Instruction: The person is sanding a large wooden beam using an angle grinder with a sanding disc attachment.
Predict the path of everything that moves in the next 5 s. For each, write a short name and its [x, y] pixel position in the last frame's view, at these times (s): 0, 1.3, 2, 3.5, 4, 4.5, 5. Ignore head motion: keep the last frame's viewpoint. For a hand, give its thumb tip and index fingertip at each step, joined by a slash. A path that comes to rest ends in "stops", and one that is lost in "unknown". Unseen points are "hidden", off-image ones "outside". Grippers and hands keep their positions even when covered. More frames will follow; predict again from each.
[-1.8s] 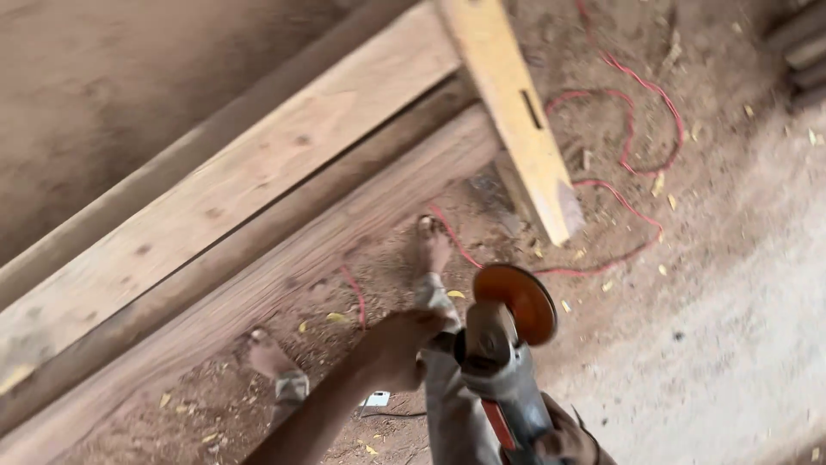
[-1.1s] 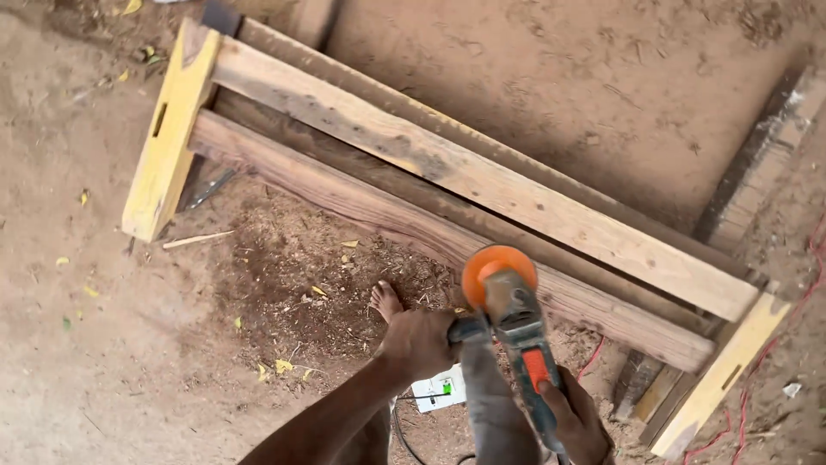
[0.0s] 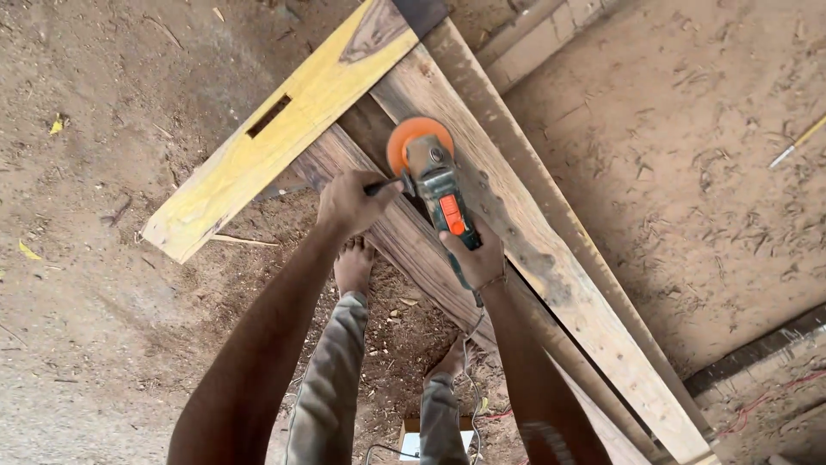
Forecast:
angle grinder with orange sanding disc: [439, 194] [431, 197] [423, 137] [490, 237] [443, 133] [489, 234] [475, 214]
left hand: [400, 188]/[389, 191] [395, 194]/[387, 195] [382, 136]/[374, 137] [459, 221]/[447, 221] [403, 129]/[395, 129] [454, 221]/[445, 220] [437, 206]/[428, 199]
right hand: [443, 234]/[458, 212] [431, 240]/[451, 214] [425, 188]/[446, 160] [480, 277]/[491, 263] [449, 193]/[471, 161] [486, 283]/[508, 258] [470, 269]/[496, 240]

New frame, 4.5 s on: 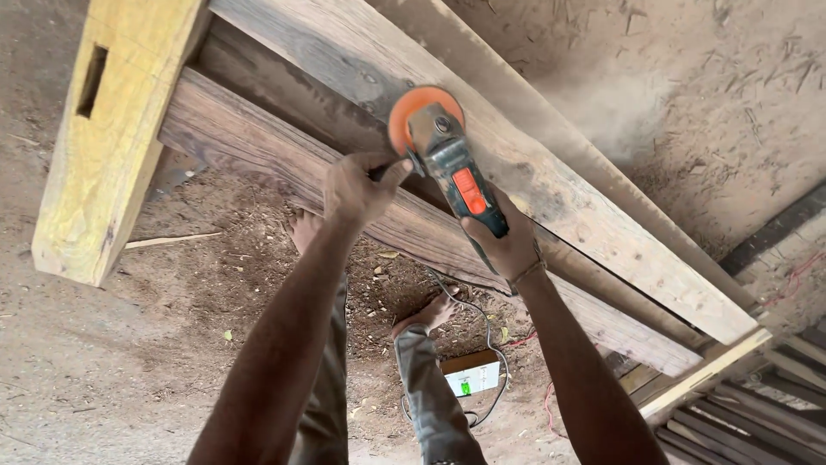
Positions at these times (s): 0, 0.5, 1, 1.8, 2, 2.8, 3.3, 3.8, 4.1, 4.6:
angle grinder with orange sanding disc: [452, 164] [425, 146] [464, 146] [581, 232] [601, 249] [348, 130] [470, 217] [537, 264] [541, 285] [420, 168]
left hand: [406, 163]/[397, 165] [378, 153]/[368, 148] [417, 140]/[404, 153] [543, 227]/[527, 227] [574, 237]/[555, 239] [306, 138]/[294, 143] [431, 214]/[423, 212] [512, 261]/[497, 262] [520, 272]/[503, 268] [374, 169]/[363, 171]
right hand: [463, 223]/[483, 184] [438, 215]/[461, 168] [483, 209]/[501, 166] [588, 288]/[598, 255] [598, 298]/[606, 273] [381, 206]/[399, 180] [483, 276]/[497, 255] [540, 317]/[544, 301] [533, 327]/[528, 315] [449, 245]/[461, 213]

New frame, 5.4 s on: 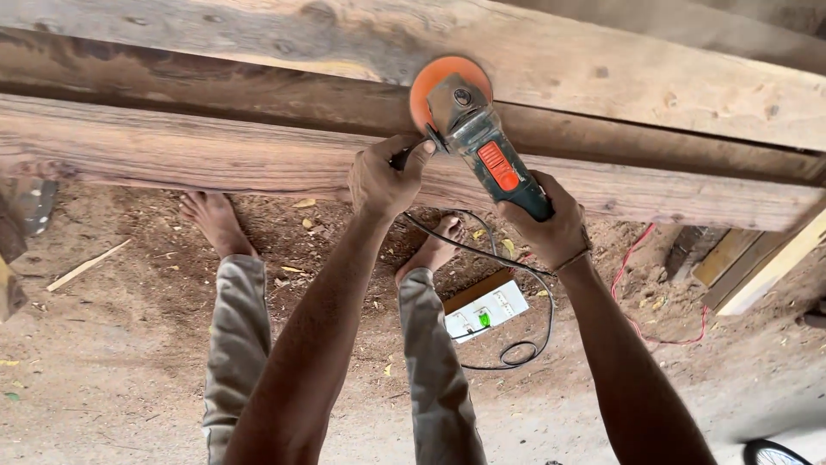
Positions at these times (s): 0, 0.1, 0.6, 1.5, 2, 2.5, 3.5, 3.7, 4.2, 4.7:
angle grinder with orange sanding disc: [479, 134] [500, 142] [589, 176] [420, 131] [343, 110] [459, 125] [363, 95] [209, 26] [403, 77] [522, 104]
left hand: [431, 144]/[423, 145] [453, 150]/[443, 155] [550, 177]/[532, 180] [373, 145]/[374, 140] [295, 128]/[295, 124] [414, 143]/[408, 146] [319, 119]/[310, 118] [177, 70]/[174, 78] [352, 93]/[346, 122] [477, 114]/[465, 129]
right hand: [500, 206]/[520, 178] [519, 213]/[539, 185] [598, 242]/[614, 219] [462, 204]/[476, 173] [392, 181]/[406, 143] [500, 192]/[515, 171] [412, 170]/[425, 137] [294, 114]/[320, 81] [446, 153]/[465, 133] [552, 181]/[566, 160]

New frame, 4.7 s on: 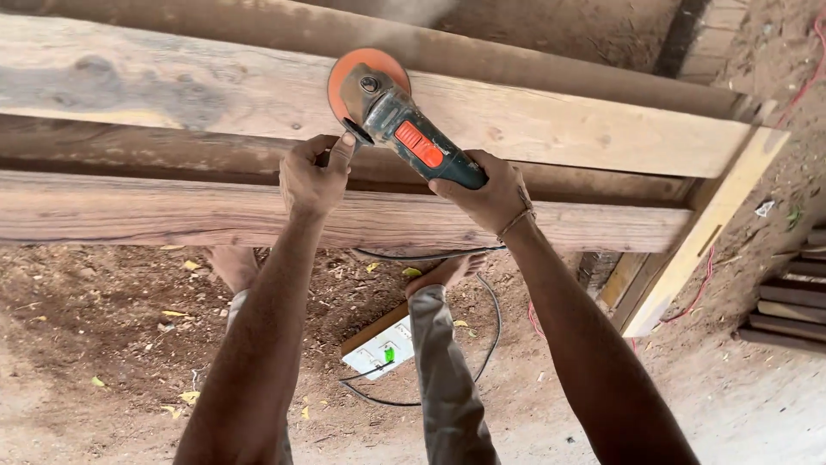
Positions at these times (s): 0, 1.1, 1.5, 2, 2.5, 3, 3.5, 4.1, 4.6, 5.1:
angle grinder with orange sanding disc: [394, 120] [508, 165] [543, 193] [374, 162] [428, 126] [454, 196] [464, 141] [433, 166] [451, 154] [432, 128]
left hand: [351, 134]/[349, 149] [471, 174]/[454, 180] [511, 180]/[488, 185] [334, 138]/[319, 135] [394, 97]/[362, 96] [427, 164]/[401, 157] [441, 115]/[415, 112] [408, 143]/[380, 137] [428, 125]/[402, 125] [405, 102]/[387, 96]
right hand: [432, 190]/[454, 168] [528, 235]/[545, 212] [529, 253]/[539, 240] [348, 237]/[377, 218] [390, 202]/[408, 194] [412, 248]/[425, 239] [430, 208]/[444, 199] [400, 230]/[416, 218] [419, 218]/[432, 211] [403, 203]/[420, 187]

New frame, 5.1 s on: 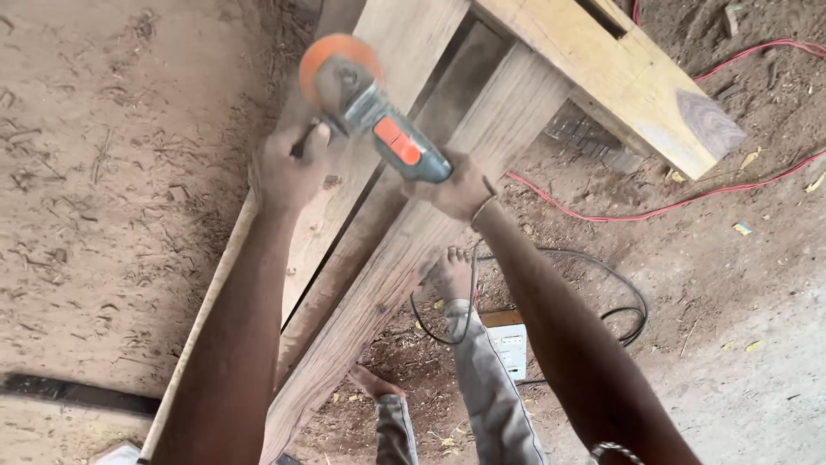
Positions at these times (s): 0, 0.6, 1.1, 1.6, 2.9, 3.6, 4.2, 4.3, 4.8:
angle grinder with orange sanding disc: [372, 116] [380, 141] [420, 168] [380, 198] [269, 244] [271, 252] [330, 214] [300, 233] [226, 307]
left hand: [324, 128]/[319, 133] [335, 158]/[335, 158] [378, 180]/[371, 185] [341, 219]/[338, 222] [217, 271]/[220, 276] [233, 284]/[242, 287] [281, 240]/[287, 247] [248, 261]/[256, 268] [197, 336]/[204, 337]
right hand: [405, 192]/[422, 160] [416, 214]/[428, 182] [447, 238]/[454, 213] [417, 264]/[430, 227] [316, 301]/[330, 268] [322, 309]/[343, 265] [379, 273]/[385, 250] [351, 290]/[359, 262] [282, 348]/[300, 312]

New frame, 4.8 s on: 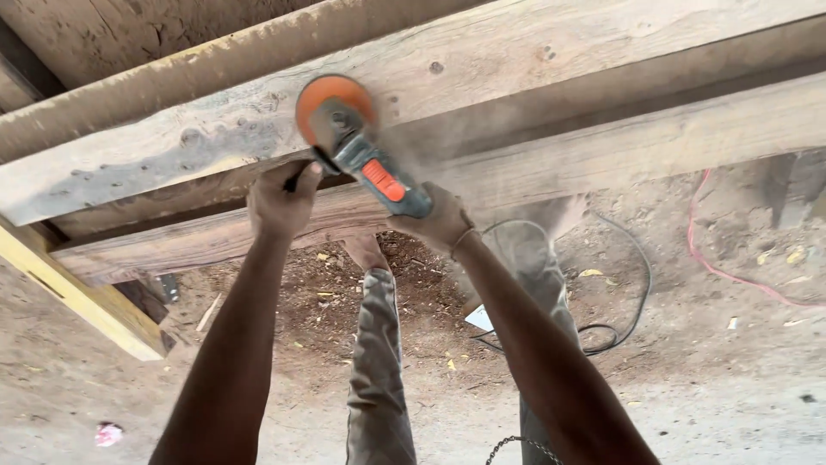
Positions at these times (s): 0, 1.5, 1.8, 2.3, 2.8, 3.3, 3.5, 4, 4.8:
angle grinder with orange sanding disc: [360, 156] [378, 176] [586, 157] [572, 206] [445, 218] [451, 200] [411, 194] [190, 187] [159, 210]
left hand: [324, 167]/[320, 171] [343, 187]/[348, 186] [535, 156]/[524, 162] [533, 213]/[515, 217] [414, 239]/[415, 242] [410, 217]/[412, 220] [369, 211]/[371, 214] [187, 214]/[190, 208] [166, 230]/[177, 229]
right hand: [395, 225]/[415, 201] [418, 239]/[441, 209] [579, 227]/[598, 208] [578, 269]/[584, 246] [481, 263]/[490, 233] [473, 246]/[484, 218] [436, 238]/[447, 206] [223, 222]/[214, 184] [178, 239]/[167, 207]

